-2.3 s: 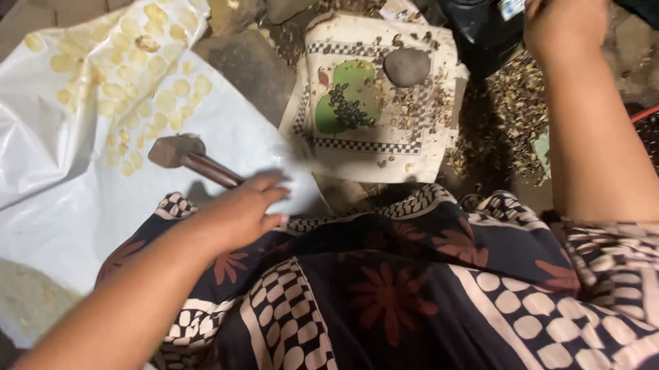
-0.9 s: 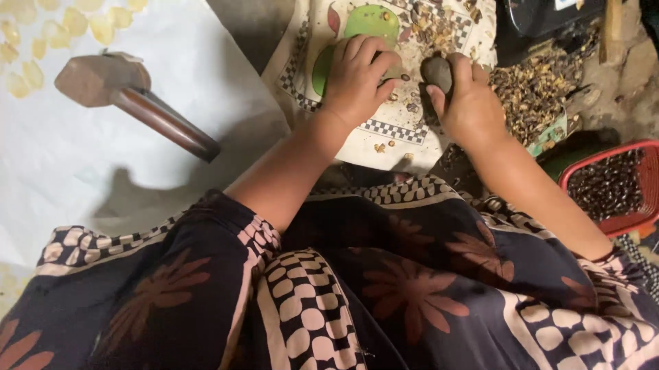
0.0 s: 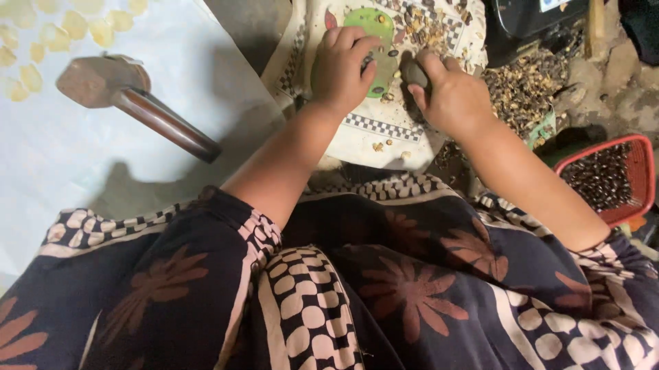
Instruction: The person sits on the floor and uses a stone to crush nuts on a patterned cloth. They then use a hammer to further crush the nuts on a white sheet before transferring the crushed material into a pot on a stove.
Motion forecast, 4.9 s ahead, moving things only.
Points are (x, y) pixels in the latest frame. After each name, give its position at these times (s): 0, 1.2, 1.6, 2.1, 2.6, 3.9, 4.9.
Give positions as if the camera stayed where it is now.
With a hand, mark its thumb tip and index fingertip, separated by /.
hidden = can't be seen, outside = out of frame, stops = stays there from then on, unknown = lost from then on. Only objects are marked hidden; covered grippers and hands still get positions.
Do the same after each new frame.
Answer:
round grey stone: (414, 71) (387, 46) (405, 36) (402, 48) (402, 82) (409, 39) (379, 45)
left hand: (377, 61)/(379, 43) (367, 56)/(371, 33) (373, 53)/(376, 36) (370, 53)/(371, 46) (368, 51)/(372, 41) (363, 51)/(371, 33) (362, 54)/(360, 30)
right hand: (416, 83)/(424, 59) (391, 56)/(397, 24) (403, 50)/(416, 28) (402, 65)/(408, 35) (394, 88)/(408, 69) (399, 58)/(413, 23) (385, 55)/(390, 22)

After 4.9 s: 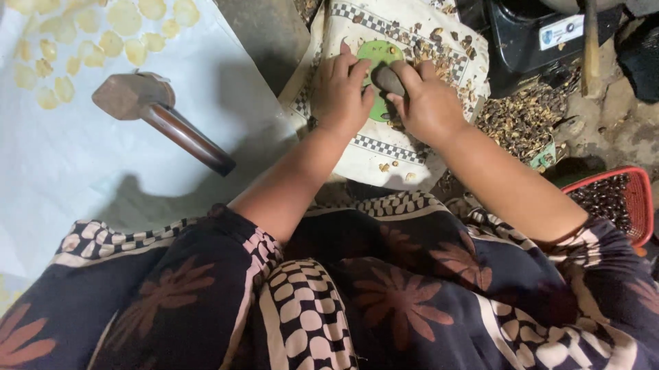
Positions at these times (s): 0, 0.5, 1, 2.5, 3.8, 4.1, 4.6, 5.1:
round grey stone: (388, 79) (398, 73) (418, 84) (400, 61) (382, 71) (390, 60) (406, 48) (397, 73)
left hand: (373, 88)/(372, 67) (369, 82)/(370, 79) (382, 89)/(381, 79) (369, 83)/(368, 76) (367, 81)/(365, 68) (363, 85)/(361, 66) (367, 78)/(372, 62) (364, 74)/(371, 61)
right hand: (394, 90)/(400, 62) (396, 86)/(409, 69) (413, 95)/(428, 72) (394, 75)/(410, 56) (388, 91)/(393, 73) (386, 75)/(397, 46) (398, 63)/(413, 32) (395, 77)/(409, 52)

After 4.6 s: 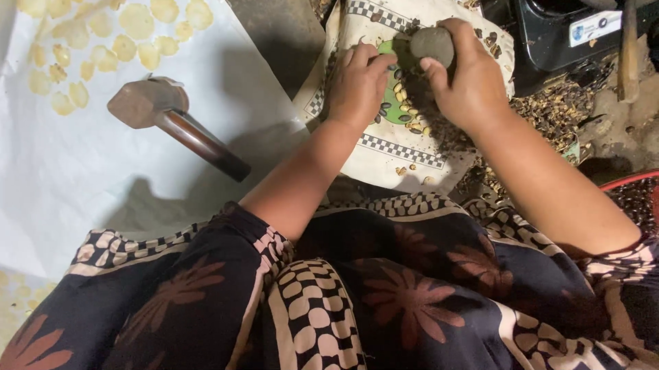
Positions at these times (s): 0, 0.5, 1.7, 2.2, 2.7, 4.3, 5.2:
round grey stone: (431, 46) (420, 72) (407, 52) (411, 56) (394, 58) (435, 54) (435, 54)
left hand: (385, 75)/(392, 58) (383, 71)/(390, 57) (373, 71)/(378, 60) (373, 71)/(380, 60) (374, 73)/(378, 60) (385, 82)/(392, 80) (397, 83)/(373, 102)
right hand: (422, 63)/(440, 29) (418, 76)/(434, 49) (409, 65)/(419, 32) (415, 74)/(426, 54) (401, 76)/(403, 51) (441, 93)/(422, 100) (423, 100)/(418, 117)

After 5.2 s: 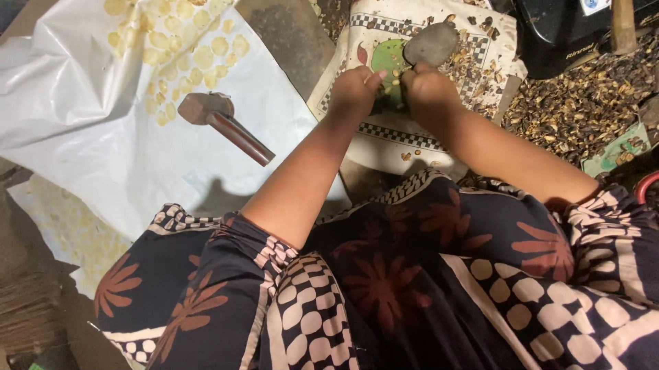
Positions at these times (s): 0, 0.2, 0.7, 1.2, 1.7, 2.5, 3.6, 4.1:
left hand: (382, 71)/(365, 91) (383, 86)/(381, 83) (406, 99)/(405, 102) (398, 96)/(404, 99) (421, 99)/(425, 88) (388, 97)/(391, 100) (414, 103)/(414, 105) (394, 96)/(409, 95)
right hand: (408, 83)/(407, 99) (436, 78)/(434, 83) (427, 118)/(431, 120) (434, 98)/(435, 114) (426, 100)/(422, 100) (418, 110)/(418, 118) (419, 102)/(417, 105) (437, 88)/(435, 99)

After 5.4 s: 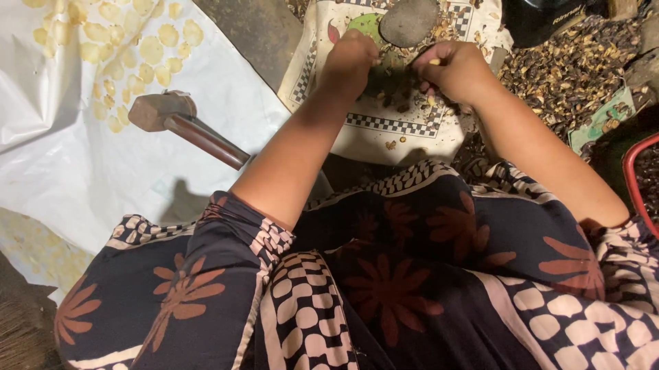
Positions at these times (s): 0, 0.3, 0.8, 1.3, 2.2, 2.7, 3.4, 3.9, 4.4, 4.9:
hammer with brown handle: (181, 123) (181, 123) (181, 123) (181, 123) (181, 123) (181, 123) (181, 123) (209, 63) (216, 56) (190, 50)
handful of pale yellow nut kernels: hidden hidden hidden hidden (430, 65) (417, 83) (27, 111) hidden hidden hidden
left hand: (358, 59)/(373, 63) (361, 53)/(372, 55) (372, 56)/(375, 68) (358, 54)/(368, 68) (425, 36)/(446, 41) (435, 57)/(443, 51) (15, 91)/(10, 82) (202, 62)/(208, 65) (167, 87)/(159, 79) (177, 77)/(173, 72)
right hand: (423, 67)/(418, 69) (428, 96)/(433, 95) (401, 94)/(394, 93) (405, 89)/(399, 88) (459, 45)/(451, 25) (438, 57)/(441, 50) (171, 146)/(189, 112) (195, 89)/(208, 81) (195, 63)/(214, 46) (173, 66)/(185, 59)

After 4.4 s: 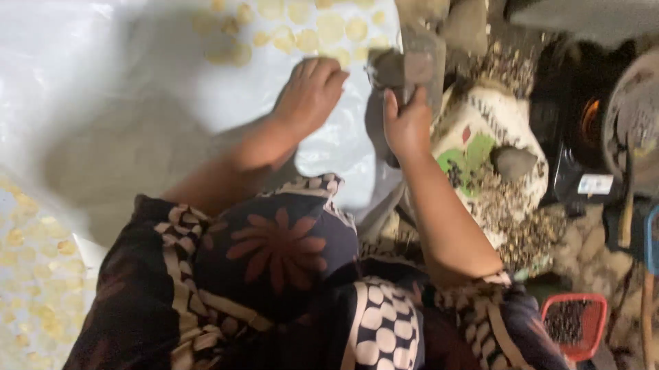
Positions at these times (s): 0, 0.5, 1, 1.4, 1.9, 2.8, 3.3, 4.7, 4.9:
hammer with brown handle: (405, 87) (415, 79) (391, 74) (430, 33) (407, 51) (364, 76) (368, 66) (376, 31) (410, 56)
left hand: (343, 76)/(349, 68) (356, 74)/(357, 68) (332, 76)/(327, 71) (323, 89)/(318, 75) (314, 70)/(313, 69) (288, 75)/(287, 69) (307, 71)/(304, 58) (303, 79)/(296, 75) (291, 81)/(285, 74)
right hand: (397, 84)/(414, 81) (400, 83)/(408, 83) (378, 85)/(399, 79) (411, 42)/(420, 44) (385, 67)/(400, 67) (356, 87)/(378, 74) (355, 77)/(365, 78) (355, 48)/(367, 74) (361, 62)/(366, 85)

